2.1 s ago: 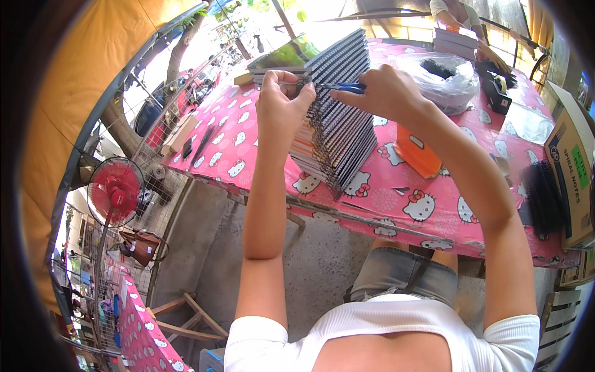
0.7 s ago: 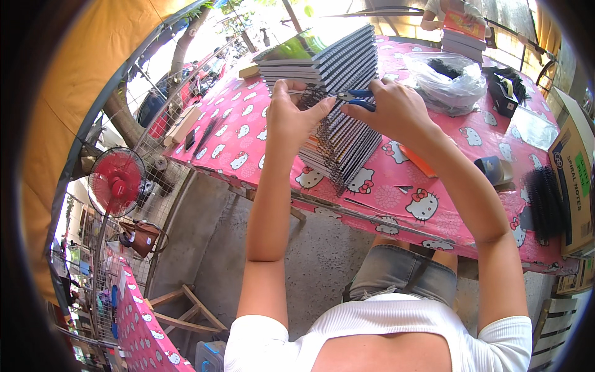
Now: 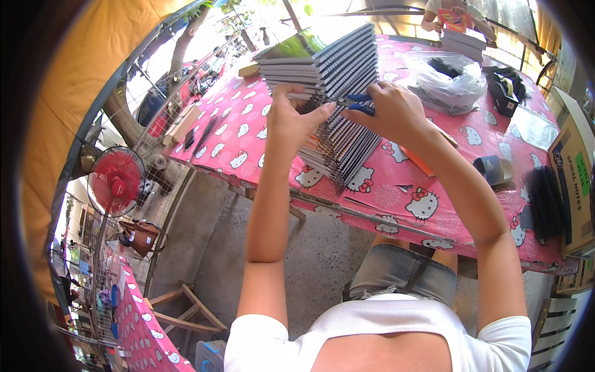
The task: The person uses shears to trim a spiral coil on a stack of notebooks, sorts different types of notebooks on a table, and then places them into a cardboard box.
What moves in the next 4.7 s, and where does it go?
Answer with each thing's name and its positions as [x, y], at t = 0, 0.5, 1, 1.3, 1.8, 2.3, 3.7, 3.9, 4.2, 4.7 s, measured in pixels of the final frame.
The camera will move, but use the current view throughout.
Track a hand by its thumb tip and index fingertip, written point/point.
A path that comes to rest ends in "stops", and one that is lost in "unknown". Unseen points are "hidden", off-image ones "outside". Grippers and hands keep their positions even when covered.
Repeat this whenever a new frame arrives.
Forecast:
blue-handled cutting shears: [355, 102] [354, 110] [352, 114] [356, 113] [359, 115] [360, 116] [355, 121] [354, 124] [358, 127] [353, 132]
bunch of black coil offcuts: [306, 104] [307, 110] [307, 115] [307, 116] [316, 116] [314, 116] [300, 133] [305, 130] [297, 134] [299, 135]
left hand: [324, 105]/[301, 91] [320, 108]/[300, 98] [323, 116]/[306, 105] [321, 119]/[304, 108] [330, 117]/[307, 107] [327, 115]/[308, 108] [323, 126]/[310, 117] [326, 123]/[314, 117] [314, 122]/[307, 121] [319, 126]/[307, 123]
right hand: [345, 108]/[378, 102] [340, 115]/[374, 112] [340, 123]/[373, 117] [346, 126]/[375, 115] [349, 125]/[372, 104] [353, 123]/[381, 118] [350, 130]/[374, 112] [349, 132]/[376, 127] [353, 137]/[377, 125] [346, 140]/[376, 139]

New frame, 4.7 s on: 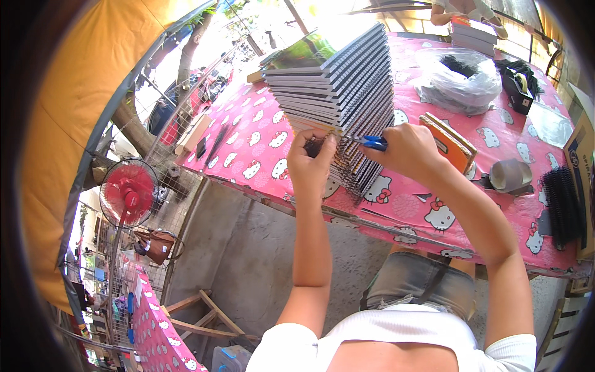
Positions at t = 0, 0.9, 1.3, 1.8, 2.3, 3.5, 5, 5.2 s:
blue-handled cutting shears: [371, 142] [370, 144] [370, 152] [369, 154] [373, 159] [374, 164] [380, 181] [383, 177]
bunch of black coil offcuts: [313, 147] [316, 154] [312, 155] [319, 158] [322, 160] [330, 170] [328, 180] [332, 181]
left hand: [334, 137]/[322, 134] [340, 145]/[327, 139] [332, 147]/[319, 142] [338, 152]/[325, 143] [343, 154]/[324, 143] [347, 169]/[329, 159] [347, 178]/[331, 169] [351, 176]/[337, 170]
right hand: [364, 151]/[395, 148] [365, 155]/[389, 136] [366, 168]/[396, 159] [365, 167]/[393, 159] [369, 171]/[396, 164] [369, 171]/[391, 159] [378, 189]/[400, 185] [380, 183]/[398, 168]

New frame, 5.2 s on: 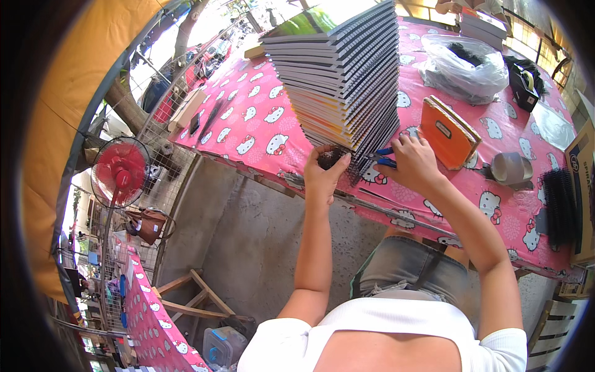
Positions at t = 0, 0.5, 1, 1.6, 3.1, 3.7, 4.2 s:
blue-handled cutting shears: [382, 157] [381, 162] [380, 164] [383, 163] [381, 171] [377, 174] [377, 175]
bunch of black coil offcuts: [328, 159] [323, 161] [327, 163] [332, 167] [334, 173] [340, 175] [343, 177]
left hand: [349, 155]/[334, 148] [344, 158]/[325, 149] [347, 164]/[327, 151] [351, 166]/[329, 155] [352, 172]/[333, 164] [357, 176]/[333, 166] [358, 179]/[333, 167]
right hand: [379, 164]/[398, 150] [375, 167]/[397, 159] [376, 172]/[396, 161] [380, 171]/[398, 157] [378, 176]/[396, 166] [377, 176]/[392, 168] [377, 181]/[391, 167]

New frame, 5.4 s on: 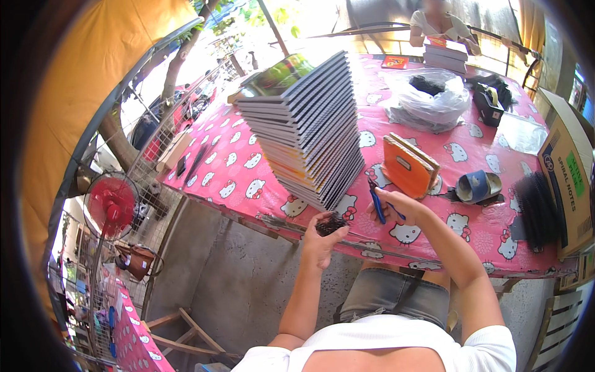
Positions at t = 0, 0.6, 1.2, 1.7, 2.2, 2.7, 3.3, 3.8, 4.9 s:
blue-handled cutting shears: [380, 202] [380, 204] [385, 200] [370, 183] [345, 126] [326, 111] [326, 119] [333, 123] [340, 149]
bunch of black coil offcuts: [329, 225] [408, 76] hidden hidden hidden hidden hidden hidden hidden
left hand: [346, 229]/[331, 212] [416, 75]/[407, 74] [409, 84]/[391, 73] [317, 44]/[319, 45] [339, 80]/[324, 89] [334, 76]/[322, 89] [339, 80]/[318, 92] [341, 81]/[316, 96] [346, 80]/[329, 100]
right hand: [375, 189]/[372, 214] [380, 185]/[367, 209] [386, 181]/[372, 206] [371, 183]/[369, 182] [341, 136]/[346, 122] [325, 124]/[337, 100] [322, 129]/[333, 109] [326, 131]/[336, 111] [342, 155]/[344, 147]

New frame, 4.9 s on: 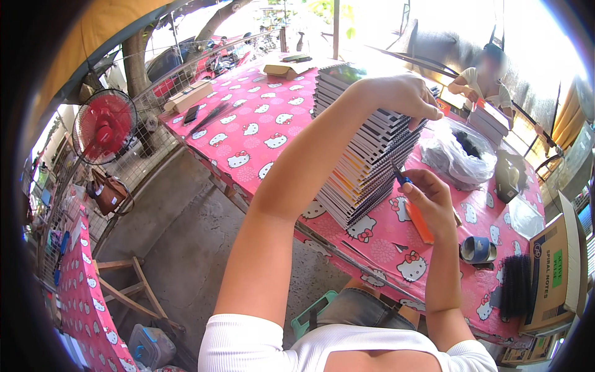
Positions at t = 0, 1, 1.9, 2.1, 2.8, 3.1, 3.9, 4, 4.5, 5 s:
blue-handled cutting shears: [401, 178] [402, 181] [408, 172] [408, 161] [398, 167] [415, 166] [412, 164] [402, 164] [399, 169] [390, 183]
left hand: [438, 119]/[410, 126] [437, 121]/[409, 127] [443, 113]/[410, 124] [440, 110]/[407, 124] [441, 110]/[407, 123] [439, 111]/[406, 124] [431, 139]/[403, 133] [431, 137]/[400, 132] [431, 134]/[402, 130] [432, 133]/[422, 125]
right hand: [404, 185]/[403, 176] [400, 188]/[403, 177] [400, 182]/[410, 167] [401, 172]/[417, 153] [410, 160]/[399, 165] [404, 173]/[413, 157] [401, 173]/[419, 157] [393, 172]/[413, 156] [390, 175]/[407, 163] [400, 181]/[392, 182]

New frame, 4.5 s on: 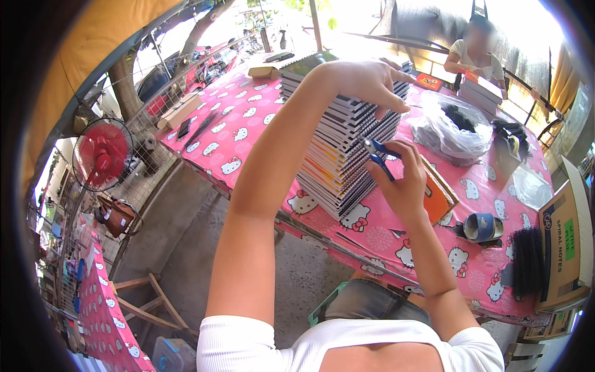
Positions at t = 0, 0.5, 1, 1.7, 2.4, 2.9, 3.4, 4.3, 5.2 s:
blue-handled cutting shears: [378, 153] [371, 169] [377, 175] [380, 202] [377, 160] [374, 160] [367, 176] [375, 207] [374, 205]
left hand: [406, 112]/[375, 112] [407, 111]/[399, 104] [405, 112]/[402, 99] [405, 111]/[402, 98] [404, 110]/[379, 110] [404, 110]/[379, 109] [404, 111]/[387, 110] [403, 110]/[394, 103] [403, 110]/[393, 103]
right hand: [369, 161]/[386, 146] [380, 166]/[375, 167] [386, 174]/[379, 173] [387, 195]/[380, 196] [370, 172]/[387, 152] [369, 170]/[387, 151] [373, 177]/[367, 171] [383, 194]/[371, 201] [381, 194]/[370, 201]

